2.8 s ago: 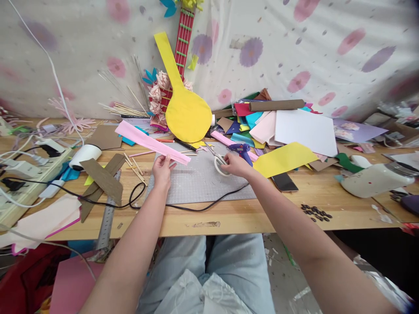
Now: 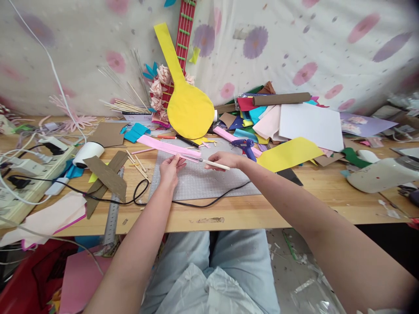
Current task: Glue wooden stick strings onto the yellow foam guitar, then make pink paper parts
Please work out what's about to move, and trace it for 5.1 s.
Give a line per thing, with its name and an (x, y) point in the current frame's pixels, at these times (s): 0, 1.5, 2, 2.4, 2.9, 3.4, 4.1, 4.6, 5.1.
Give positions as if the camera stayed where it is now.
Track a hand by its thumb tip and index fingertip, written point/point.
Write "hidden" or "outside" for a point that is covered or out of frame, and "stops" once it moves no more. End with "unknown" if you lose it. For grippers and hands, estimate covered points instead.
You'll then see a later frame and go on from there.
white-handled scissors: (209, 163) (204, 164) (205, 161) (205, 162) (208, 161) (203, 159) stops
narrow pink paper strip: (170, 150) (175, 152) (175, 150) (176, 150) (176, 148) (181, 149) (182, 150) (185, 151) (187, 153)
left hand: (179, 154)/(179, 155) (184, 157)/(184, 158) (186, 156)/(186, 158) (186, 155)/(186, 157) (187, 155)/(186, 157) (194, 156)/(192, 159) stops
right hand: (205, 168)/(212, 170) (200, 169)/(204, 169) (200, 167)/(208, 169) (201, 166)/(208, 169) (203, 166)/(210, 171) (198, 163)/(207, 170) (198, 162)/(208, 169) (197, 159)/(207, 169) (193, 159)/(195, 166)

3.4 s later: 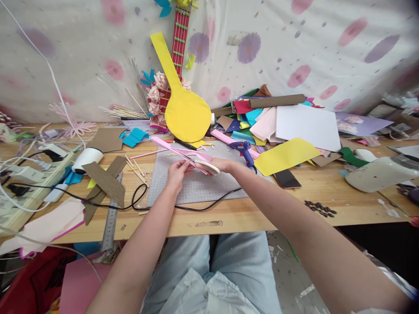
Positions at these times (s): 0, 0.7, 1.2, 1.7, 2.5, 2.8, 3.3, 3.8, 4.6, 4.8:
white-handled scissors: (199, 163) (200, 163) (199, 162) (198, 163) (207, 161) (210, 161) (208, 160) (197, 157) (185, 156) (185, 156)
narrow pink paper strip: (179, 154) (179, 155) (183, 156) (185, 157) (191, 172) (185, 176) (176, 181) (173, 156) (169, 157) (172, 158)
wider pink paper strip: hidden hidden hidden hidden (209, 146) (213, 146) (220, 150) (209, 152) (189, 153) (189, 153)
left hand: (191, 160)/(190, 162) (190, 160)/(189, 162) (191, 161)/(190, 163) (192, 161)/(191, 162) (191, 170)/(191, 170) (188, 173)/(188, 174) (180, 176)/(179, 177) (177, 156)/(175, 158) (172, 157)/(170, 160) (175, 158)/(174, 160)
right hand: (195, 166)/(205, 173) (194, 166)/(205, 173) (194, 163)/(204, 173) (190, 163)/(193, 170) (203, 159)/(206, 172) (205, 162)/(210, 171) (204, 164)/(212, 169) (198, 162)/(200, 160) (238, 149)/(239, 160) (244, 152)/(254, 151)

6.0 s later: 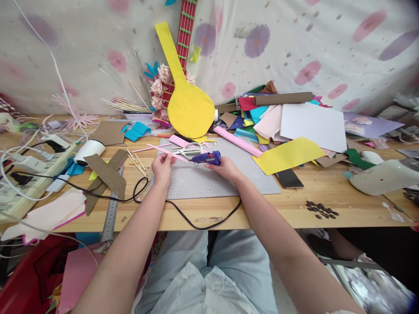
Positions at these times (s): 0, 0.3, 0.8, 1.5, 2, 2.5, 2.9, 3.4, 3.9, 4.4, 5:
narrow pink paper strip: (168, 153) (169, 152) (168, 152) (172, 153) (182, 159) (185, 169) (185, 169) (184, 173) stops
left hand: (171, 153)/(170, 154) (172, 153)/(170, 155) (172, 153)/(171, 155) (177, 155)/(176, 156) (186, 159)/(183, 160) (189, 166)/(187, 167) (189, 167)/(187, 168) (189, 170)/(187, 171) (188, 171)/(186, 173) stops

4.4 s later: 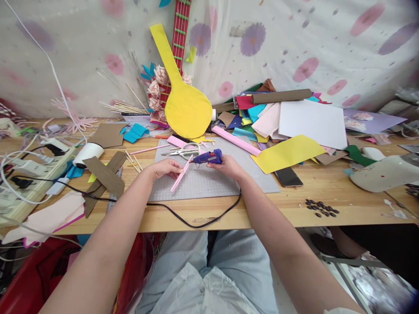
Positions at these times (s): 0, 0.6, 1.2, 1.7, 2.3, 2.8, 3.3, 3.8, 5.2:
blue hot glue gun: (211, 157) (212, 154) (239, 143) (237, 142) (238, 145) stops
narrow pink paper strip: (181, 174) (181, 174) (182, 168) (171, 154) (174, 156) (175, 156) (174, 155) (169, 154) (174, 155)
left hand: (185, 172)/(184, 174) (185, 173)/(183, 175) (184, 168)/(183, 170) (174, 152)/(173, 155) (178, 153)/(177, 156) (178, 153)/(175, 156) (175, 152)/(173, 155) (171, 151)/(170, 155) (176, 154)/(174, 154)
right hand: (207, 165)/(208, 162) (208, 161)/(211, 159) (231, 146)/(236, 148) (225, 141)/(231, 136) (189, 163)/(190, 163) (190, 164)/(188, 166) (188, 163)/(190, 162) (204, 151)/(204, 155) (202, 156)/(202, 160)

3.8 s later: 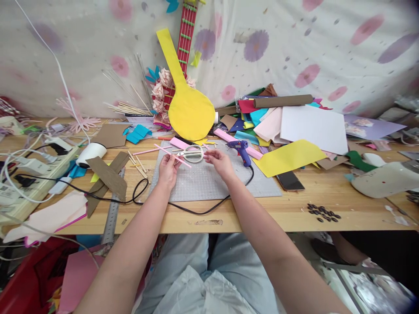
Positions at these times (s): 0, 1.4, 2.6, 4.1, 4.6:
narrow pink paper strip: (173, 155) (177, 157) (187, 159) (189, 159) (189, 162)
left hand: (175, 153)/(173, 156) (180, 156)/(178, 156) (188, 158)/(186, 159) (191, 162)/(192, 160) (192, 161)/(190, 162)
right hand: (207, 153)/(207, 157) (206, 158)/(205, 162) (195, 161)/(198, 167) (192, 166)/(195, 169) (192, 168)/(195, 171)

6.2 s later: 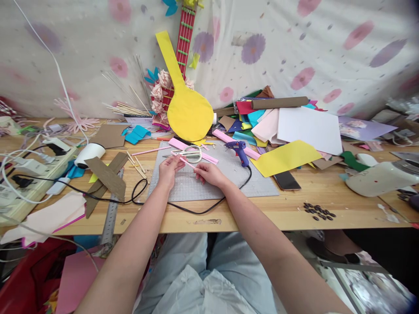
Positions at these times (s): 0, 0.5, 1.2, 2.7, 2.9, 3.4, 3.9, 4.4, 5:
left hand: (180, 156)/(181, 157) (177, 155)/(178, 155) (170, 152)/(178, 154) (179, 155)/(177, 160) (172, 153)/(178, 157) (178, 155)/(179, 159) (182, 156)/(184, 159) stops

